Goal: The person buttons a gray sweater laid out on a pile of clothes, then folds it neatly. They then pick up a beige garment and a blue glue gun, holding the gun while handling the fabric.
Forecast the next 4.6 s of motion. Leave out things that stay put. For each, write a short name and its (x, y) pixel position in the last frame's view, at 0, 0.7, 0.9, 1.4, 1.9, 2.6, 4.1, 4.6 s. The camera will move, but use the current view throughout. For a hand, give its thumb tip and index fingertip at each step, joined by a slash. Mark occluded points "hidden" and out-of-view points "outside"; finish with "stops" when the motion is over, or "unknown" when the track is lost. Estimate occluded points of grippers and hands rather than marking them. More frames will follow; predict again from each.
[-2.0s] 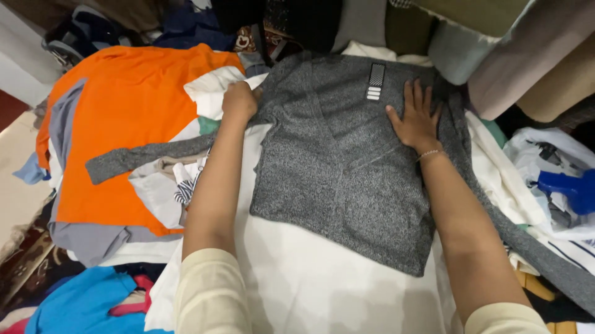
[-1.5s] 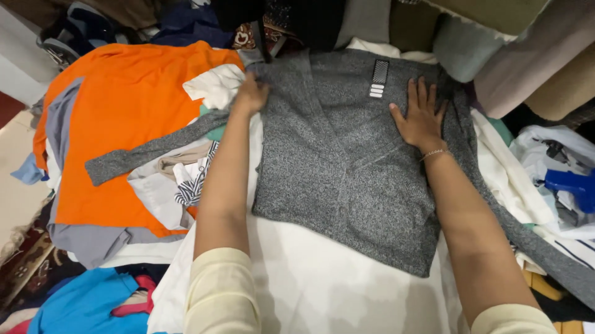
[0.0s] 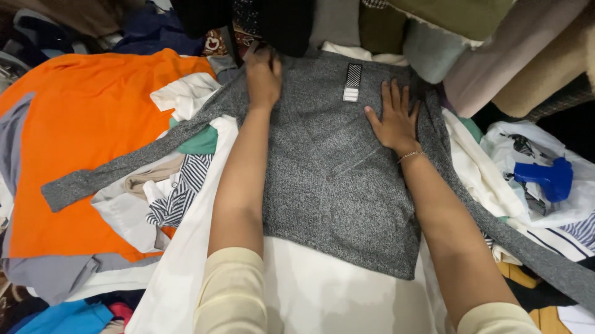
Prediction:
gray knit sweater: (335, 167) (327, 164) (328, 161) (327, 170) (334, 180) (331, 171) (342, 169) (336, 187)
left hand: (274, 57)/(273, 49) (263, 118)/(267, 111) (235, 134)/(229, 135) (234, 181)/(237, 179) (248, 222)/(239, 200) (228, 202)/(231, 191) (236, 164)/(239, 162) (231, 197)/(209, 175)
right hand: (366, 107)/(385, 82) (366, 134)/(381, 108) (377, 144)/(384, 127) (401, 190)/(399, 175) (394, 240)/(402, 234) (400, 246)/(394, 218) (425, 223)/(427, 207) (392, 267)/(388, 246)

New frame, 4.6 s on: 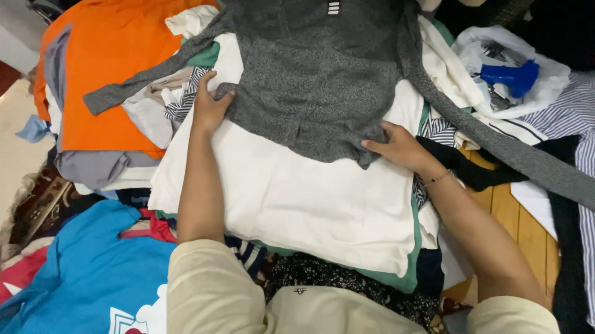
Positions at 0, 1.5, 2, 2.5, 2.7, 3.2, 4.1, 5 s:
gray knit sweater: (318, 74) (309, 89) (300, 123) (290, 154) (290, 154) (300, 130) (304, 124) (301, 119)
left hand: (232, 90)/(214, 69) (196, 112)/(196, 102) (154, 136)/(161, 129) (156, 165)/(178, 186) (200, 140)/(212, 151) (377, 130)/(376, 129) (406, 115)/(396, 112) (429, 85)/(443, 66)
right hand: (365, 142)/(364, 129) (372, 163)/(372, 155) (360, 196)/(349, 196) (366, 311)/(346, 308) (345, 213)/(333, 209) (387, 111)/(388, 95) (411, 77)/(406, 70) (480, 149)/(493, 145)

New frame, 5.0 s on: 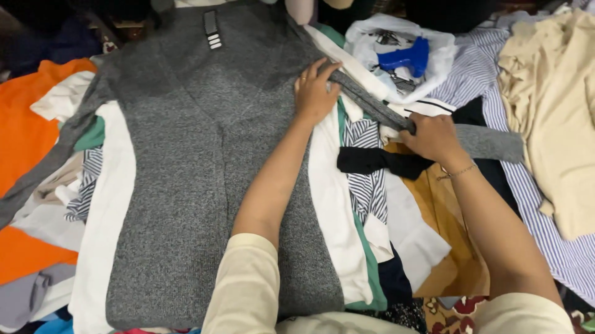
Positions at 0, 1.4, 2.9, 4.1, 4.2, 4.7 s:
gray knit sweater: (221, 162) (231, 160) (230, 150) (228, 143) (224, 157) (224, 157)
left hand: (334, 87)/(341, 65) (305, 72)/(306, 61) (319, 64)/(328, 62) (207, 53)/(180, 32) (227, 61)/(203, 29) (229, 68)/(237, 50)
right hand: (402, 133)/(412, 124) (315, 39)/(318, 37) (282, 33)/(299, 18) (249, 19)/(266, 9) (237, 38)/(252, 20) (229, 68)/(237, 50)

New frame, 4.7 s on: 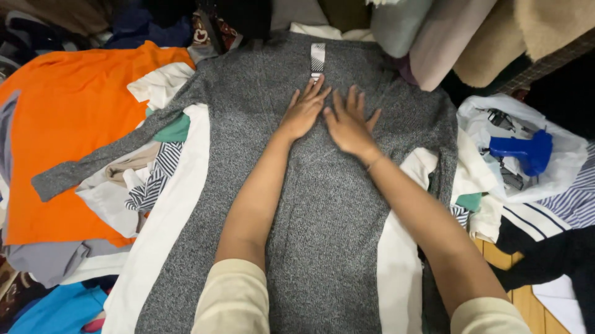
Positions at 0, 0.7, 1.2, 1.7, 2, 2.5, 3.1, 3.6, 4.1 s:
left hand: (320, 105)/(333, 89) (275, 103)/(271, 82) (205, 93)/(212, 78) (327, 217)/(341, 182) (352, 279)/(365, 231) (376, 270)/(397, 274) (576, 303)/outside outside outside
right hand: (325, 109)/(336, 92) (288, 150)/(289, 116) (290, 156)/(283, 135) (321, 156)/(325, 133) (344, 165)/(349, 138) (374, 195)/(371, 170) (584, 222)/(582, 214) outside outside

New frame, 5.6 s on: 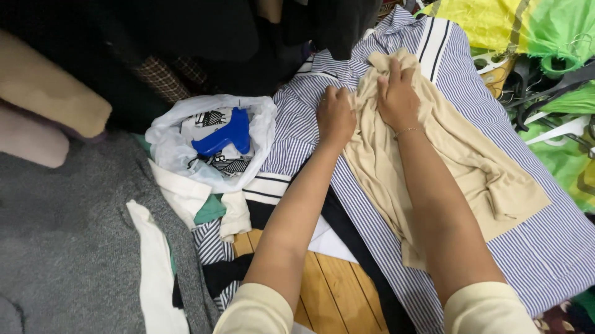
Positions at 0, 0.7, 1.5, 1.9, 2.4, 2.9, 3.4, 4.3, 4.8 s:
beige top: (437, 162) (451, 181) (366, 210) (260, 244) (239, 255) (218, 243) (194, 242) (210, 257) (199, 256)
left hand: (352, 112)/(347, 98) (364, 156)/(366, 136) (280, 199)/(287, 184) (146, 233)/(154, 217) (116, 266)/(125, 251) (67, 253)/(75, 238) (32, 263)/(59, 251) (93, 279)/(70, 242) (48, 296)/(75, 272)
right hand: (380, 74)/(392, 58) (376, 126)/(391, 124) (310, 178)/(317, 181) (244, 224)/(250, 182) (226, 252)/(233, 227) (243, 206)/(239, 198) (242, 184)/(243, 178) (224, 258)/(206, 197) (258, 238)/(229, 212)

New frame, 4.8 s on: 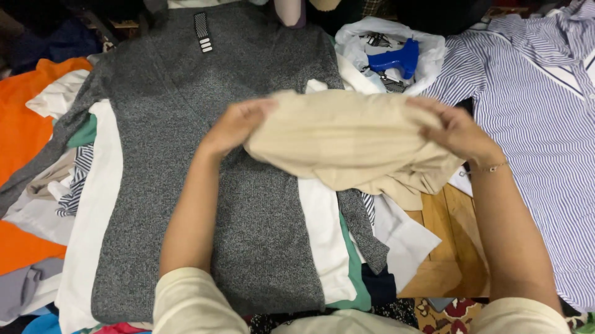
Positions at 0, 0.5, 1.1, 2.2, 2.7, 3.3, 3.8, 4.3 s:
beige top: (353, 139) (353, 166) (360, 166) stops
blue plastic gun tool: (397, 59) (397, 59) (397, 59) (397, 59) (401, 53) (414, 54) (436, 63) (436, 64)
left hand: (270, 109)/(281, 105) (273, 183)/(284, 169) (374, 97)/(374, 85) (387, 70)/(377, 43) (392, 69)/(376, 33) (404, 70)/(392, 42) (371, 54)/(378, 42) (387, 71)/(377, 55)
right hand: (423, 135)/(405, 106) (429, 181)/(412, 156) (416, 72)/(414, 60) (393, 69)/(395, 65) (393, 72)/(395, 67) (422, 48)/(411, 50) (424, 60)/(424, 46) (422, 64)/(419, 50)

